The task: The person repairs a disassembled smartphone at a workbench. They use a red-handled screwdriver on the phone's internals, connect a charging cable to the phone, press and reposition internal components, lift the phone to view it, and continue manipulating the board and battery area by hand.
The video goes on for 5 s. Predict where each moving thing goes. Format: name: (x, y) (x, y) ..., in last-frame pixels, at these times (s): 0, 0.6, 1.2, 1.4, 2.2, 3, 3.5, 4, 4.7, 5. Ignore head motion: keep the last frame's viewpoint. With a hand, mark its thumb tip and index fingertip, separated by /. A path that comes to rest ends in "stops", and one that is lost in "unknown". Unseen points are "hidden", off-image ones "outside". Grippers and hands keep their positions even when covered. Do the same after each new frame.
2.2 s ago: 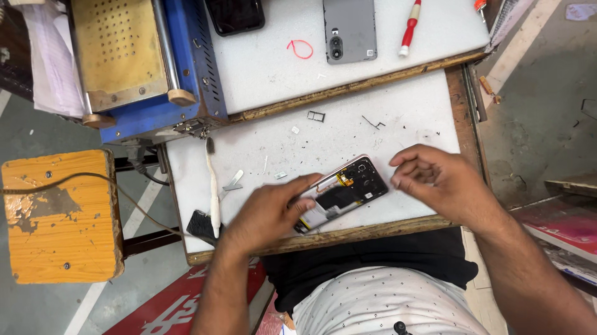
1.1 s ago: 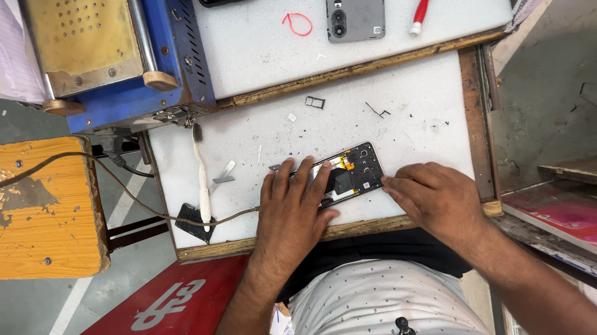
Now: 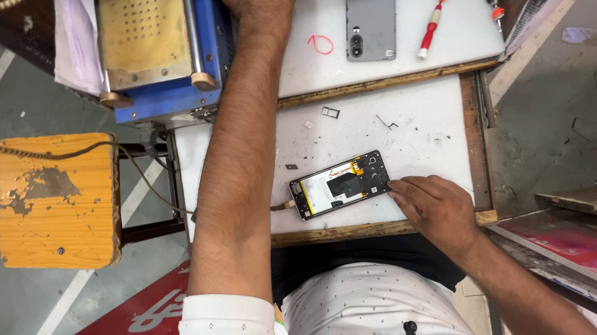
right hand: (392, 197)/(392, 186) (391, 200)/(391, 188) (395, 198)/(392, 186) (394, 196)/(393, 186) (393, 194)/(396, 181) (395, 173)/(392, 162) (391, 164)/(391, 161) (395, 167)/(393, 163) (391, 163)/(391, 156) (394, 162)/(392, 156)

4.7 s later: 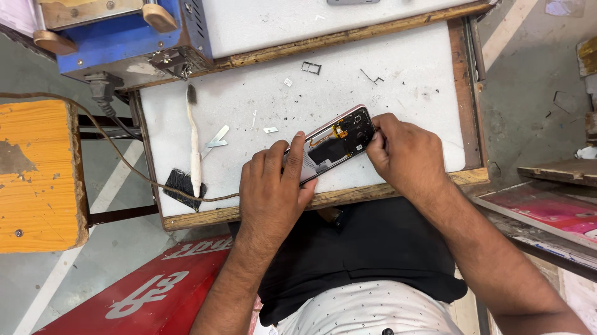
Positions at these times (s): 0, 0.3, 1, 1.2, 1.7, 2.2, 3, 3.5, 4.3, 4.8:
left hand: (315, 184)/(300, 135) (317, 183)/(300, 136) (318, 181)/(296, 128) (321, 176)/(302, 132) (331, 168)/(312, 143) (333, 173)/(314, 148) (335, 176)/(317, 150) (336, 176)/(318, 150) (337, 181)/(321, 153) (337, 182)/(320, 154)
right hand: (378, 131)/(377, 125) (381, 131)/(378, 126) (377, 134)/(372, 118) (372, 129)/(365, 103) (357, 133)/(356, 92) (359, 140)/(359, 100) (366, 136)/(365, 105) (363, 144)/(365, 106) (375, 135)/(369, 112) (377, 134)/(370, 114)

